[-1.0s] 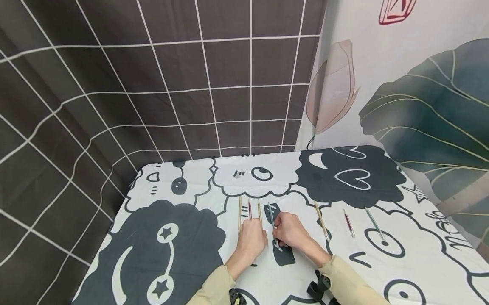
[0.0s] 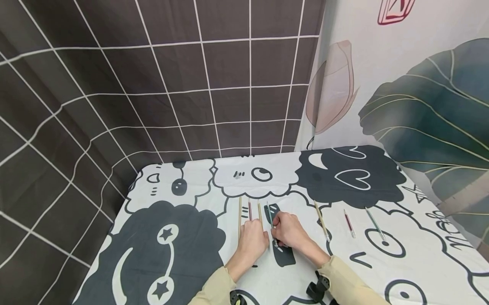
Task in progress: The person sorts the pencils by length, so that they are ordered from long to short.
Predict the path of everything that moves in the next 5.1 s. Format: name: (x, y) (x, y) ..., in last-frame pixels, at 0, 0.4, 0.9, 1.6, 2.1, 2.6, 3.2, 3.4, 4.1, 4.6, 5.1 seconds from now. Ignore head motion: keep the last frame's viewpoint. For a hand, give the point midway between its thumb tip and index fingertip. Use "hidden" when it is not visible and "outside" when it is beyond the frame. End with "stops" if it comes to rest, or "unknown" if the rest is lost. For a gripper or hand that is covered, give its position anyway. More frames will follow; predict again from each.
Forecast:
left hand: (266, 234) (267, 231) (276, 228) (293, 226) (303, 226) (312, 226) (319, 225) (321, 225) (328, 227) (331, 228) (332, 228)
right hand: (278, 231) (277, 229) (283, 227) (306, 227) (323, 229) (333, 230) (342, 230) (344, 229) (354, 228) (368, 228) (372, 229)

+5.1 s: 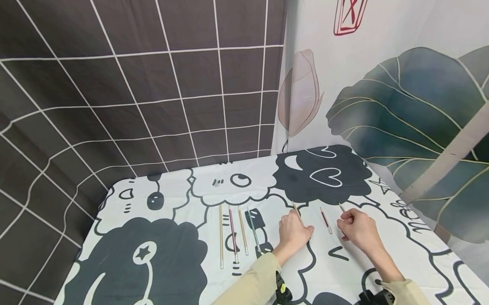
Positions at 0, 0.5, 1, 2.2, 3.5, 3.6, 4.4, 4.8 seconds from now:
short yellow pencil: (299, 216) (299, 216) (297, 214) (295, 215) (292, 219) (291, 219) (281, 220) (276, 221)
short green pencil: (342, 208) (343, 211) (343, 211) (344, 212) (339, 212) (338, 212) (328, 210) (321, 211)
left hand: (311, 226) (307, 226) (307, 227) (304, 229) (300, 229) (298, 228) (288, 231) (284, 232)
right hand: (347, 223) (353, 220) (358, 218) (357, 219) (350, 218) (348, 217) (337, 214) (331, 215)

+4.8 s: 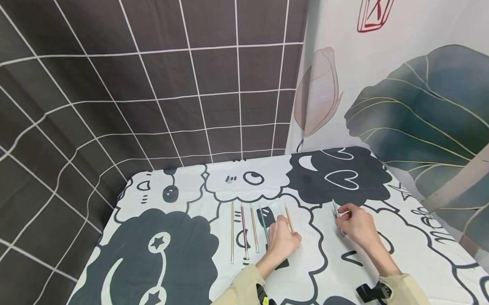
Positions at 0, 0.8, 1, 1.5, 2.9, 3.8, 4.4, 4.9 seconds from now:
short yellow pencil: (290, 219) (280, 220) (278, 220) (274, 218) (271, 216) stops
short green pencil: (337, 213) (326, 213) (324, 213) (322, 212) (303, 223) (286, 225) (282, 225) (281, 226)
left hand: (296, 232) (288, 234) (286, 234) (282, 236) (281, 236) stops
right hand: (345, 219) (334, 219) (332, 218) (329, 218) (311, 225) (294, 230) (290, 229) (289, 230)

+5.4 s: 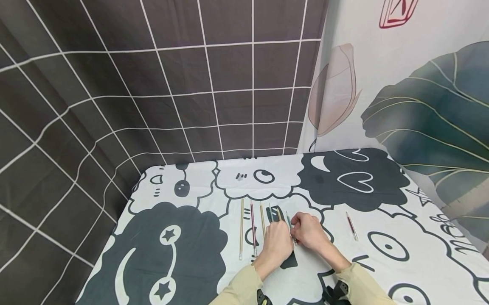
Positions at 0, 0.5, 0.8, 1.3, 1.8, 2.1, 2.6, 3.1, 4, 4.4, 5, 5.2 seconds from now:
short yellow pencil: (279, 215) (279, 215) (279, 215) (280, 215) (283, 227) stops
short red pencil: (351, 225) (351, 225) (351, 225) (351, 225) (351, 225) (351, 225) (351, 225) (351, 220) (349, 221) (345, 220) (318, 221) (312, 222)
left hand: (291, 239) (291, 239) (291, 239) (291, 233) (287, 229) (285, 226) stops
right hand: (298, 229) (298, 229) (297, 230) (301, 228) (320, 225) (334, 223) (357, 224) (361, 226) (358, 229) (353, 228) (325, 225) (319, 226)

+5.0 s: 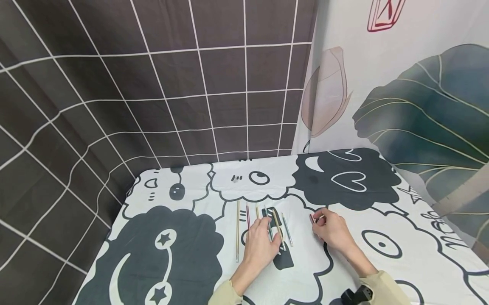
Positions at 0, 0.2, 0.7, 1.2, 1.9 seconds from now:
short red pencil: (313, 220) (306, 221) (297, 223) (294, 225) (293, 225)
right hand: (320, 225) (314, 226) (305, 230) (301, 232) (300, 232)

